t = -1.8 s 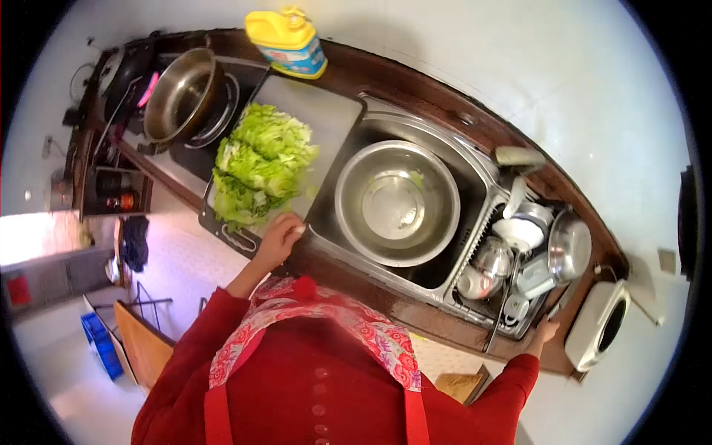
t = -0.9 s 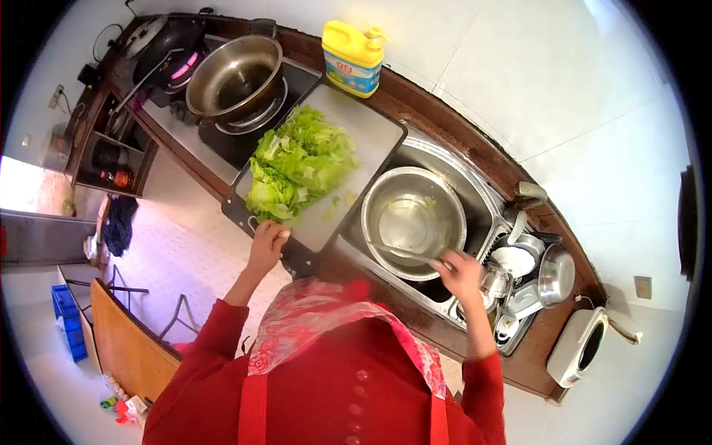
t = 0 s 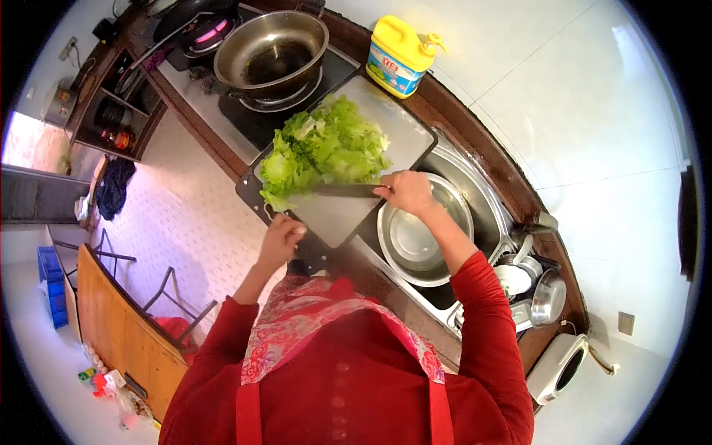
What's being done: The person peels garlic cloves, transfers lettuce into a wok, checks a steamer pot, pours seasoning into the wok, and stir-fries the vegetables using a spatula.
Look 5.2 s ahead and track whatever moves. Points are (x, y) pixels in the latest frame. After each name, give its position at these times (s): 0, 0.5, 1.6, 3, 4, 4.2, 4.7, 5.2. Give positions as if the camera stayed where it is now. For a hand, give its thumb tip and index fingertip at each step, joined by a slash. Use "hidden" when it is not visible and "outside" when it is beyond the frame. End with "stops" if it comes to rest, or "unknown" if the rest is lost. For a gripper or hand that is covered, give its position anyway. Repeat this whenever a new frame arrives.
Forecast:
steel kitchen knife: (349, 190) (356, 232) (365, 247) (393, 121) (397, 131) stops
garlic clove: (300, 230) (283, 221) hidden (320, 225) (316, 221) (316, 219) (326, 217) (351, 231)
left hand: (300, 234)/(302, 226) (293, 223)/(288, 214) (350, 222)/(352, 212) (322, 234)/(314, 218) (315, 225)/(312, 213) (318, 223)/(319, 216) (313, 213)/(320, 207) (348, 227)/(360, 223)
right hand: (378, 195)/(386, 191) (381, 268)/(371, 245) (376, 255)/(358, 226) (404, 152)/(401, 137) (323, 219)/(323, 218) (323, 216)/(322, 216) (336, 210)/(334, 210) (382, 221)/(383, 222)

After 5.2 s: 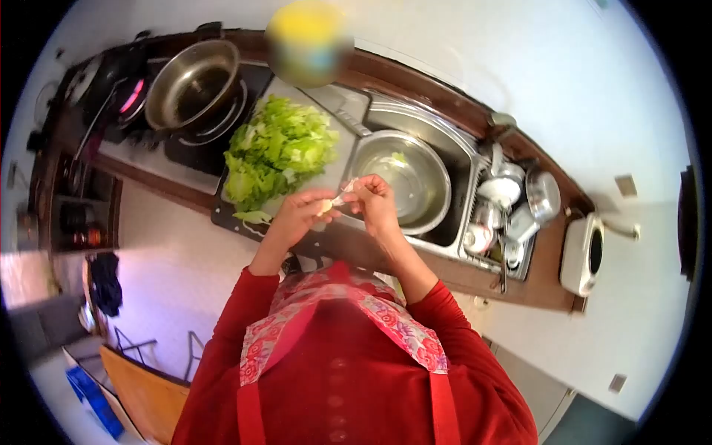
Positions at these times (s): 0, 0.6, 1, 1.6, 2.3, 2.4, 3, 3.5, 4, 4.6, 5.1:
garlic clove: (327, 206) (340, 227) (355, 261) hidden hidden hidden hidden hidden hidden hidden hidden
left hand: (322, 201)/(332, 193) (341, 227)/(347, 222) (354, 257)/(359, 256) (244, 173)/(249, 163) (108, 81)/(107, 75) (105, 75)/(103, 71) (302, 158)/(305, 156) (410, 258)/(409, 259) (306, 237)/(306, 232) (204, 233)/(204, 217) (176, 267)/(174, 258)
right hand: (352, 186)/(353, 186) (347, 232)/(346, 230) (394, 283)/(395, 280) (482, 312)/(482, 312) (409, 354)/(413, 349) (401, 360)/(405, 356) (432, 306)/(434, 301) (428, 288)/(432, 281) (471, 313)/(482, 298) (254, 149)/(251, 136) (101, 189)/(91, 174)

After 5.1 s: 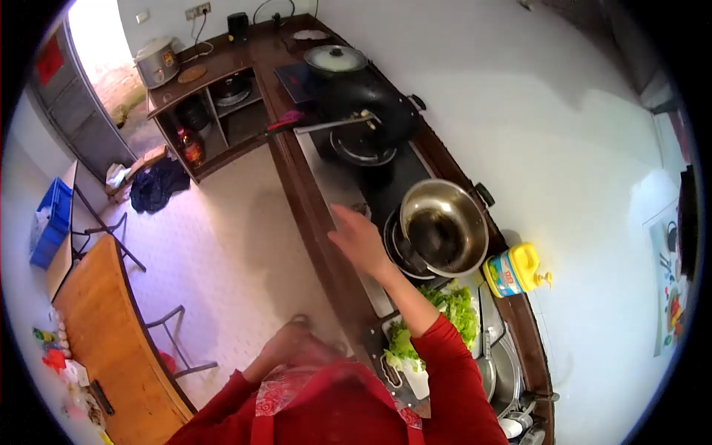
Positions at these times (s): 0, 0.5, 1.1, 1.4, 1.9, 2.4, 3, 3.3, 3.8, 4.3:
long metal spatula: (336, 123) (347, 123) (375, 124) (374, 118) (394, 128) (380, 119) (369, 111) (406, 128) (377, 113) (397, 115)
left hand: (307, 342)/(309, 331) (211, 276)/(214, 267) (208, 276)/(212, 269) (210, 265)/(215, 257) (212, 283)/(215, 275) (201, 276)/(204, 270) (201, 345)/(201, 344) (220, 378)/(220, 376) (218, 364)/(219, 364) (224, 358)/(225, 357)
right hand: (334, 235)/(337, 207) (321, 124)/(326, 126) (383, 128)/(381, 129) (375, 122)/(375, 124) (406, 121)/(406, 125) (383, 122)/(389, 125) (378, 121)/(379, 115) (429, 119)/(425, 117) (387, 122)/(387, 117) (416, 118)/(413, 116)

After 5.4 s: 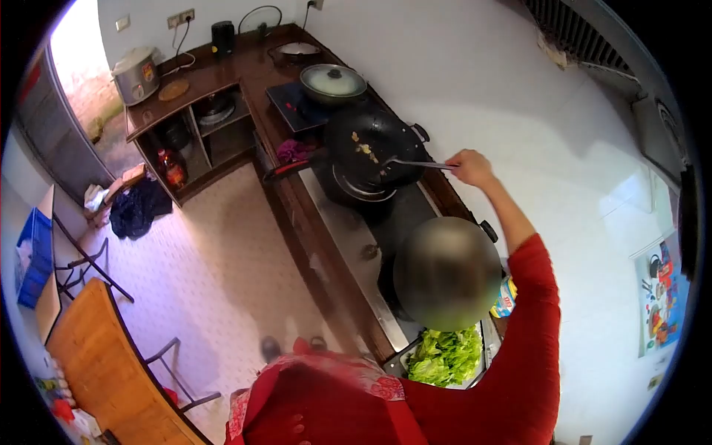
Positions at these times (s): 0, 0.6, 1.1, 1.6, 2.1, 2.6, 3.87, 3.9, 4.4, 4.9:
large bunch of chopped lettuce: (445, 355) (445, 355) (445, 355) (445, 355) (463, 352) (460, 345) (514, 222) (502, 204) (379, 147) (385, 160)
long metal spatula: (419, 164) (388, 150) (374, 175) (375, 196) stops
left hand: (243, 385)/(244, 384) (248, 398)/(249, 396) (240, 364)/(241, 360) (384, 389)/(402, 360) (449, 353)/(485, 327) (456, 354)/(476, 335) (524, 218)/(537, 207) (514, 199)/(524, 189) (371, 138)/(390, 119) (446, 231)/(457, 230)
right hand: (453, 172)/(445, 165) (410, 166)/(406, 159) (363, 220)/(378, 202) (445, 388)/(484, 373) (453, 377)/(483, 345) (454, 363)/(478, 342) (520, 235)/(539, 202) (509, 217)/(526, 186) (379, 146)/(413, 129) (505, 234)/(503, 237)

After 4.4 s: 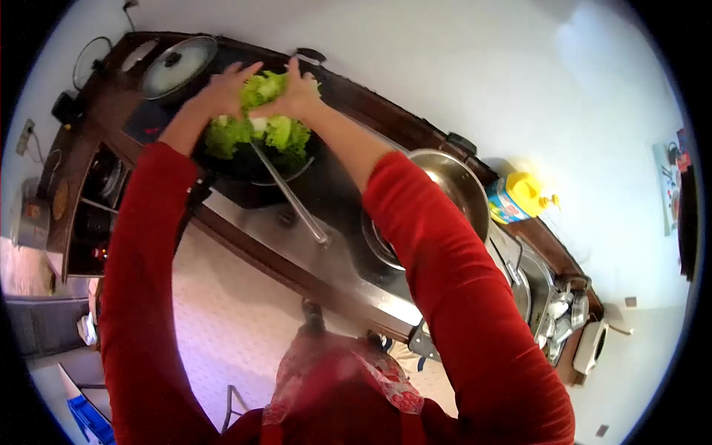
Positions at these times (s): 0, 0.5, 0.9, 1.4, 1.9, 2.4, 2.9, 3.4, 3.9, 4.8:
small bunch of chopped lettuce: (455, 317) (455, 317) (455, 317) (460, 312) (463, 306) (467, 307) (468, 303) (486, 304) (540, 307) hidden
left hand: (243, 113)/(254, 71) (416, 296)/(437, 278) (436, 354)/(436, 312) (454, 339)/(455, 303) (459, 334)/(462, 298) (459, 330)/(471, 290) (458, 322)/(482, 282) (489, 312)/(498, 289) (529, 316)/(543, 295) (209, 99)/(208, 90)
right hand: (255, 122)/(292, 63) (510, 193)/(505, 193) (487, 271)/(482, 268) (475, 295)/(472, 287) (484, 283)/(478, 276) (487, 302)/(484, 287) (468, 329)/(489, 288) (483, 313)/(495, 290) (533, 316)/(546, 293) (346, 115)/(342, 113)

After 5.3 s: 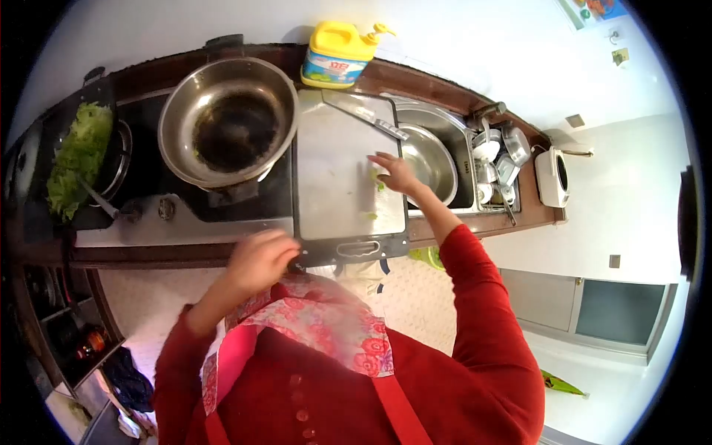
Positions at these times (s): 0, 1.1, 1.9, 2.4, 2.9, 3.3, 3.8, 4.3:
large bunch of chopped lettuce: (80, 158) (80, 158) (80, 158) (63, 170) (63, 170) (68, 169) (56, 176) (57, 176)
long metal spatula: (97, 197) (97, 197) (81, 195) (62, 184) (57, 175) (73, 168) (64, 171) (62, 169)
left hand: (294, 252)/(292, 248) (257, 272)/(254, 256) (72, 302)/(80, 295) (71, 291)/(81, 279) (71, 298)/(79, 285) (57, 269)/(52, 259) (44, 236)/(41, 229) (51, 290)/(45, 280)
right hand: (379, 177)/(370, 158) (387, 190)/(388, 190) (102, 216)/(90, 193) (76, 196)/(68, 179) (76, 183)/(68, 169) (92, 194)/(90, 175) (77, 221)/(70, 194) (76, 227)/(71, 195)

